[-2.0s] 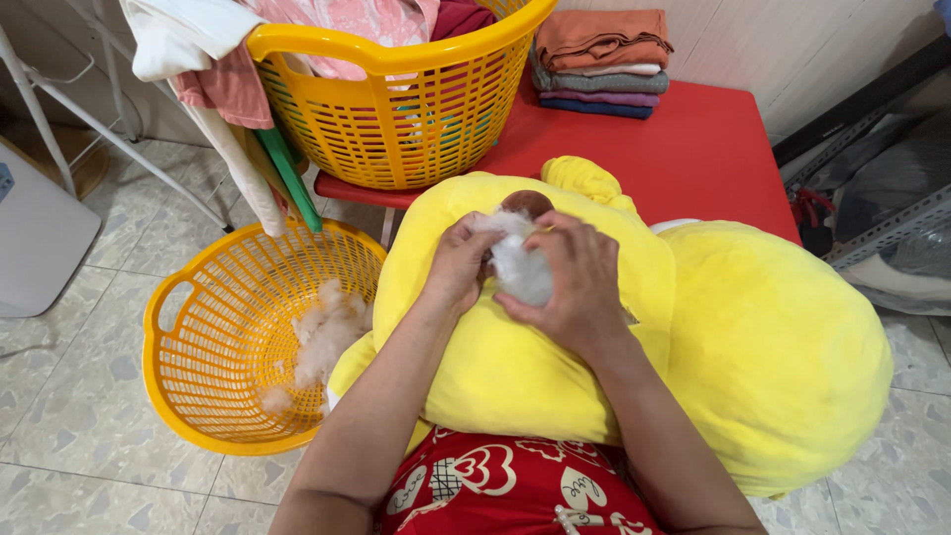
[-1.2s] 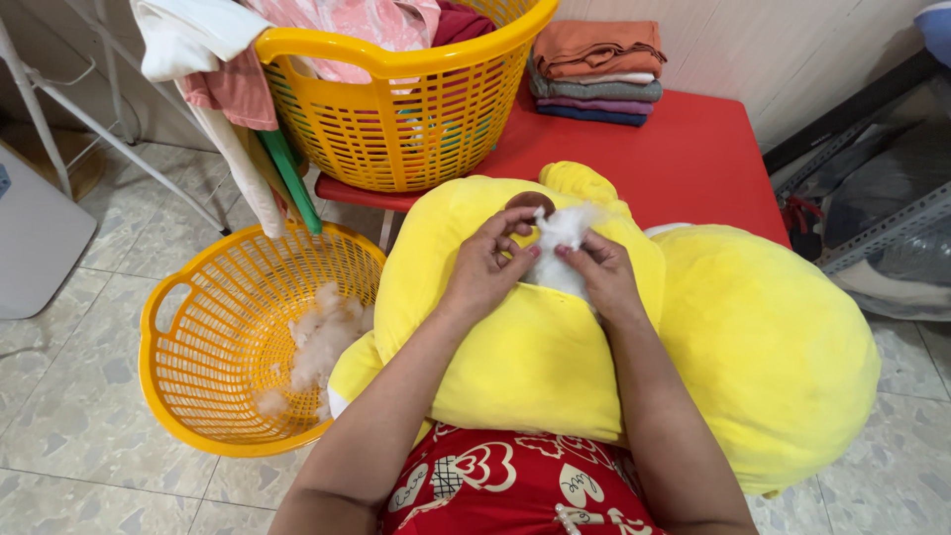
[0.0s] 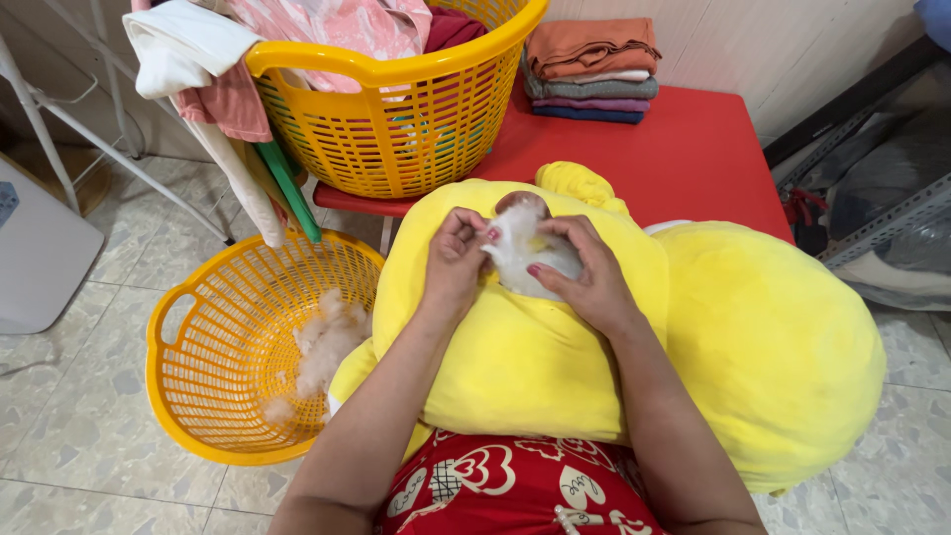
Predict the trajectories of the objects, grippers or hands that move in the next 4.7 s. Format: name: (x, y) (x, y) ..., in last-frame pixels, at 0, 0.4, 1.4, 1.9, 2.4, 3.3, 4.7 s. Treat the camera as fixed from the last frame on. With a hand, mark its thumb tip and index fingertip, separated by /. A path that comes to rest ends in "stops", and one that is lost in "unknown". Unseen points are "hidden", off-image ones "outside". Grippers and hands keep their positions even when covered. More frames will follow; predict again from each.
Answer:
white stuffing wad: (526, 250) (521, 263) (517, 265) (520, 270) (547, 268) (554, 259) (538, 276)
small white stuffing tuft: hidden hidden hidden (487, 237) (286, 253) hidden hidden
left hand: (494, 229)/(480, 226) (509, 238)/(518, 235) (483, 227)/(490, 228) (464, 215)/(473, 215) (265, 260)/(263, 255) (457, 227)/(458, 203) (378, 218)/(391, 207)
right hand: (535, 278)/(540, 233) (537, 272)/(535, 262) (530, 281)/(525, 276) (531, 290)/(526, 284) (544, 285)/(539, 265) (573, 255)/(571, 252) (535, 296)/(525, 277)

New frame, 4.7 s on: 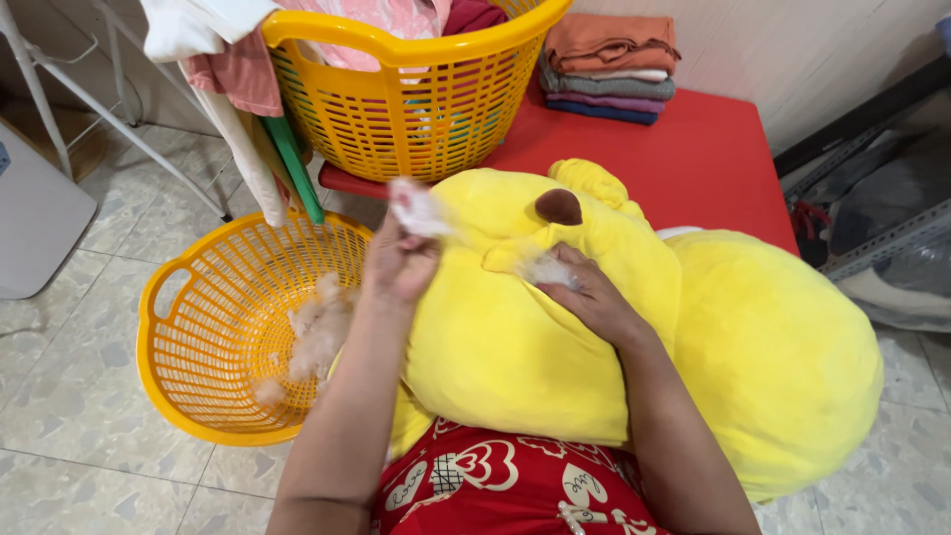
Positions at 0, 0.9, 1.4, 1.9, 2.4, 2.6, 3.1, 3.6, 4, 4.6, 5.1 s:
white stuffing wad: (550, 270) (557, 261) (585, 273) (551, 262) (544, 266) (533, 261) (549, 265) (522, 267) (528, 270) (536, 258) (556, 263)
small white stuffing tuft: hidden hidden hidden hidden hidden hidden hidden (469, 237) (337, 200) (309, 315) hidden
left hand: (392, 200)/(406, 190) (284, 261)/(288, 252) (584, 287)/(560, 255) (519, 227)/(528, 232) (509, 230)/(515, 227) (515, 238)/(509, 196) (524, 260)/(526, 253) (447, 219)/(460, 215) (302, 193)/(317, 178) (274, 319)/(285, 327) (434, 215)/(450, 198)
right hand: (546, 291)/(537, 270) (560, 270)/(549, 267) (643, 250)/(620, 212) (585, 270)/(571, 226) (541, 292)/(544, 249) (547, 288)/(543, 272) (548, 282)/(554, 257) (536, 292)/(527, 266) (540, 294)/(533, 275) (548, 281)/(539, 259) (587, 253)/(569, 235)

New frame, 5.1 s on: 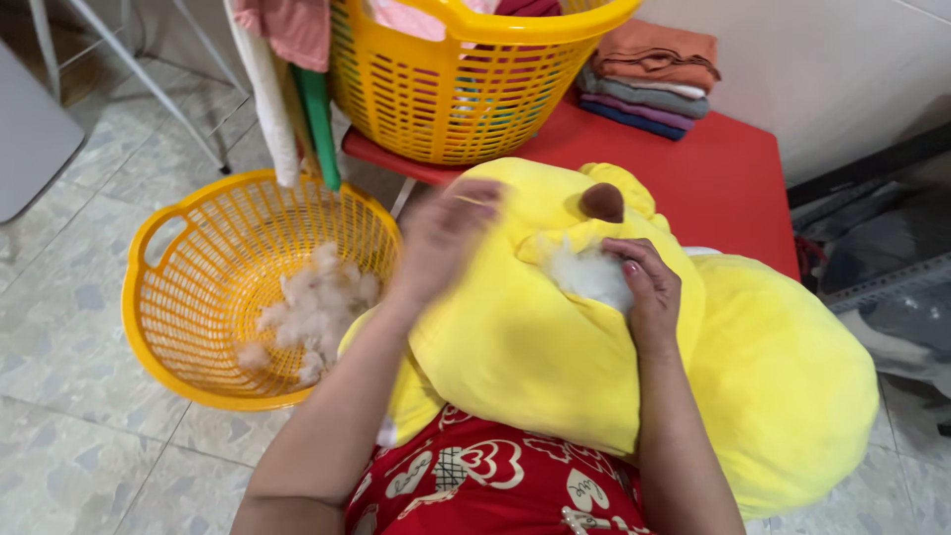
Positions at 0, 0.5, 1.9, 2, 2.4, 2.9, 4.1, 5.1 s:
white stuffing wad: (590, 273) (578, 268) (588, 273) (593, 273) (615, 295) (595, 270) (578, 273) (585, 266)
left hand: (480, 204)/(498, 190) (556, 252)/(537, 192) (545, 234)/(549, 219) (554, 240)/(547, 209) (596, 277)/(583, 244) (576, 258)/(555, 228) (500, 214)/(509, 206) (552, 224)/(549, 218)
right hand: (624, 267)/(608, 247) (566, 292)/(587, 260) (594, 268)/(593, 239) (602, 271)/(604, 243) (623, 292)/(632, 245) (557, 281)/(573, 219) (545, 301)/(561, 250) (527, 280)/(591, 205)

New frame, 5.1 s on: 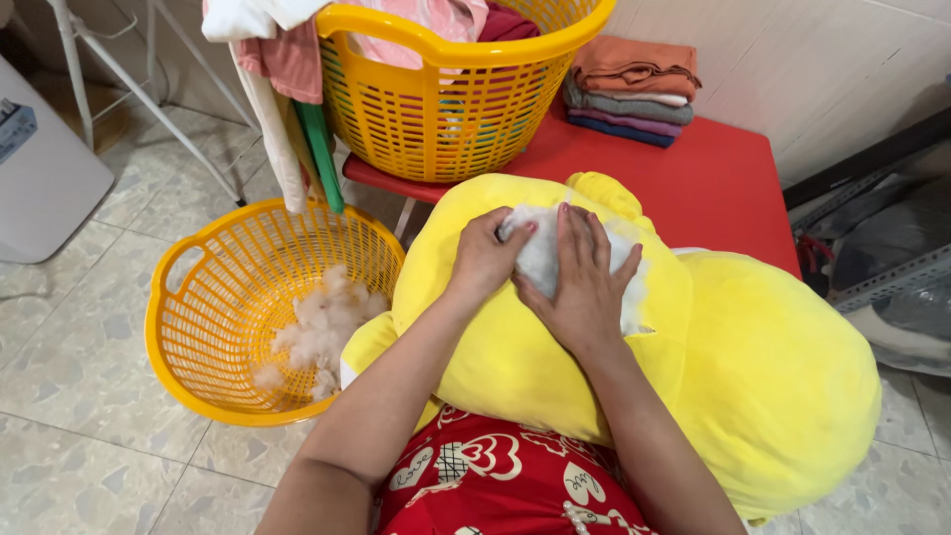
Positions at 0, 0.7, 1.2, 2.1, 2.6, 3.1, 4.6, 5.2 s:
white stuffing wad: (568, 263) (579, 271) (568, 270) (587, 271) (595, 273) (598, 273) (579, 272) (593, 272)
small white stuffing tuft: hidden (448, 192) (319, 228) hidden hidden hidden hidden hidden
left hand: (535, 226)/(532, 222) (431, 187)/(434, 181) (320, 233)/(312, 230) (540, 290)/(550, 273) (530, 262)/(531, 254) (504, 232)/(506, 223) (476, 222)/(473, 190) (564, 287)/(566, 242)
right hand: (513, 279)/(565, 204) (534, 285)/(544, 243) (538, 289)/(552, 250) (541, 289)/(558, 243) (543, 284)/(548, 249) (540, 281)/(546, 253) (554, 287)/(557, 256) (572, 291)/(595, 237)

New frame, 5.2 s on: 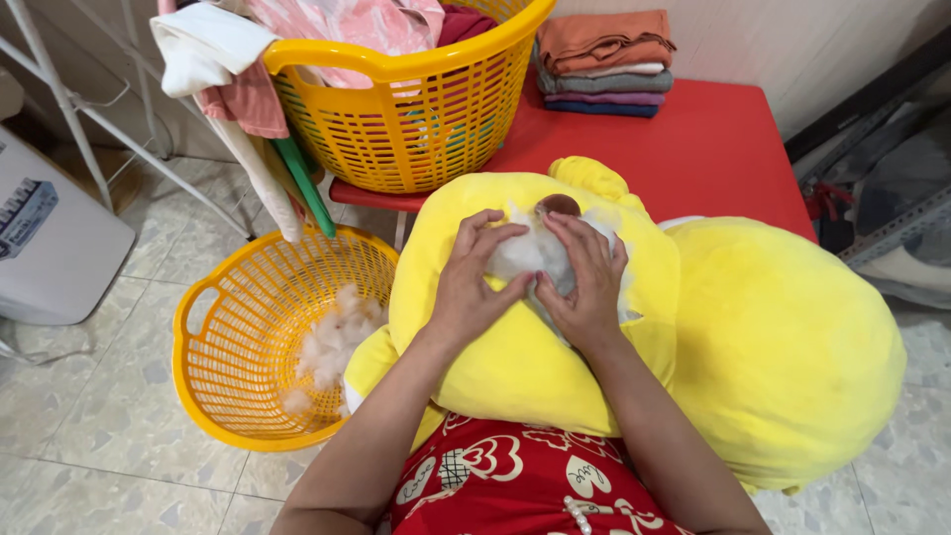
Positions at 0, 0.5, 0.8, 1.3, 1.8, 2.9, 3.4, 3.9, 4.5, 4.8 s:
white stuffing wad: (553, 259) (547, 266) (544, 259) (545, 257) (542, 259) (541, 260) (533, 259) (533, 262) (560, 266) (554, 266)
small white stuffing tuft: hidden hidden hidden (442, 220) (475, 240) (273, 257) (313, 352) hidden hidden hidden
left hand: (528, 278)/(520, 234) (501, 263)/(499, 248) (480, 246)/(476, 236) (440, 229)/(434, 207) (491, 238)/(494, 237) (230, 274)/(236, 269) (241, 351)/(257, 362) (344, 234)/(325, 211) (532, 285)/(523, 267) (535, 282)/(521, 259)
right hand: (538, 281)/(548, 224) (512, 288)/(520, 241) (513, 286)/(522, 240) (517, 284)/(519, 248) (513, 282)/(512, 251) (518, 279)/(523, 248) (516, 279)/(522, 251) (516, 284)/(529, 229) (538, 296)/(551, 227) (533, 292)/(541, 229)

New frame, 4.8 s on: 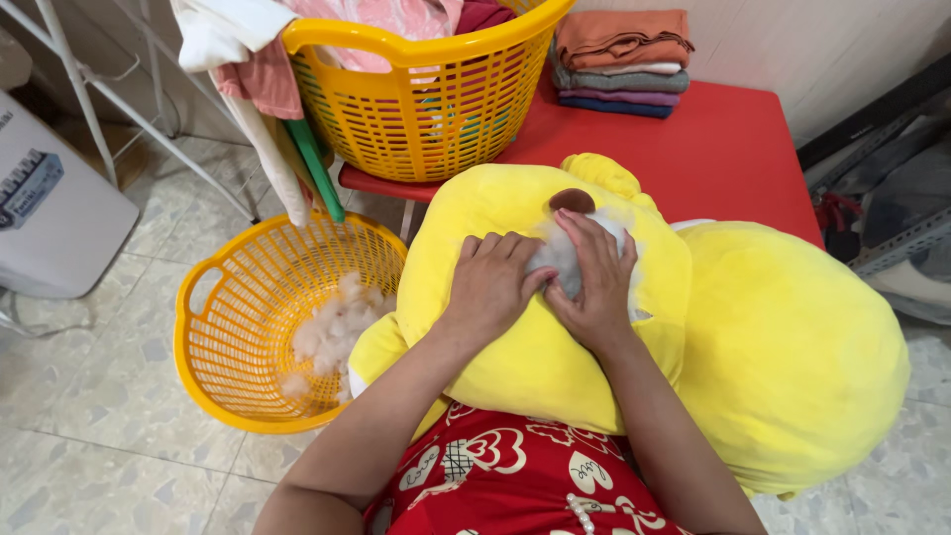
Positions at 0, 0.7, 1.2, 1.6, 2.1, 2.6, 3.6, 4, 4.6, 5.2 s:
white stuffing wad: (572, 256) (558, 258) (566, 256) (561, 254) (567, 258) (594, 264) (573, 273) (565, 271) (573, 246) (572, 249)
small white stuffing tuft: hidden (480, 245) (411, 227) (305, 264) hidden hidden hidden hidden hidden hidden
small white stuffing tuft: hidden hidden hidden hidden hidden hidden hidden (488, 214) (316, 186) hidden
left hand: (551, 272)/(538, 247) (463, 217)/(478, 225) (395, 214)/(412, 204) (270, 267)/(296, 256) (284, 261)/(272, 267) (587, 281)/(593, 206) (545, 251)/(547, 243) (491, 216)/(496, 211) (316, 204)/(309, 197) (513, 287)/(506, 213)
right hand: (548, 282)/(561, 218) (530, 280)/(521, 237) (533, 285)/(526, 240) (537, 284)/(528, 239) (549, 286)/(566, 220) (586, 279)/(644, 216) (571, 265)/(583, 237) (571, 252)/(586, 232) (532, 275)/(542, 250) (536, 302)/(551, 224)

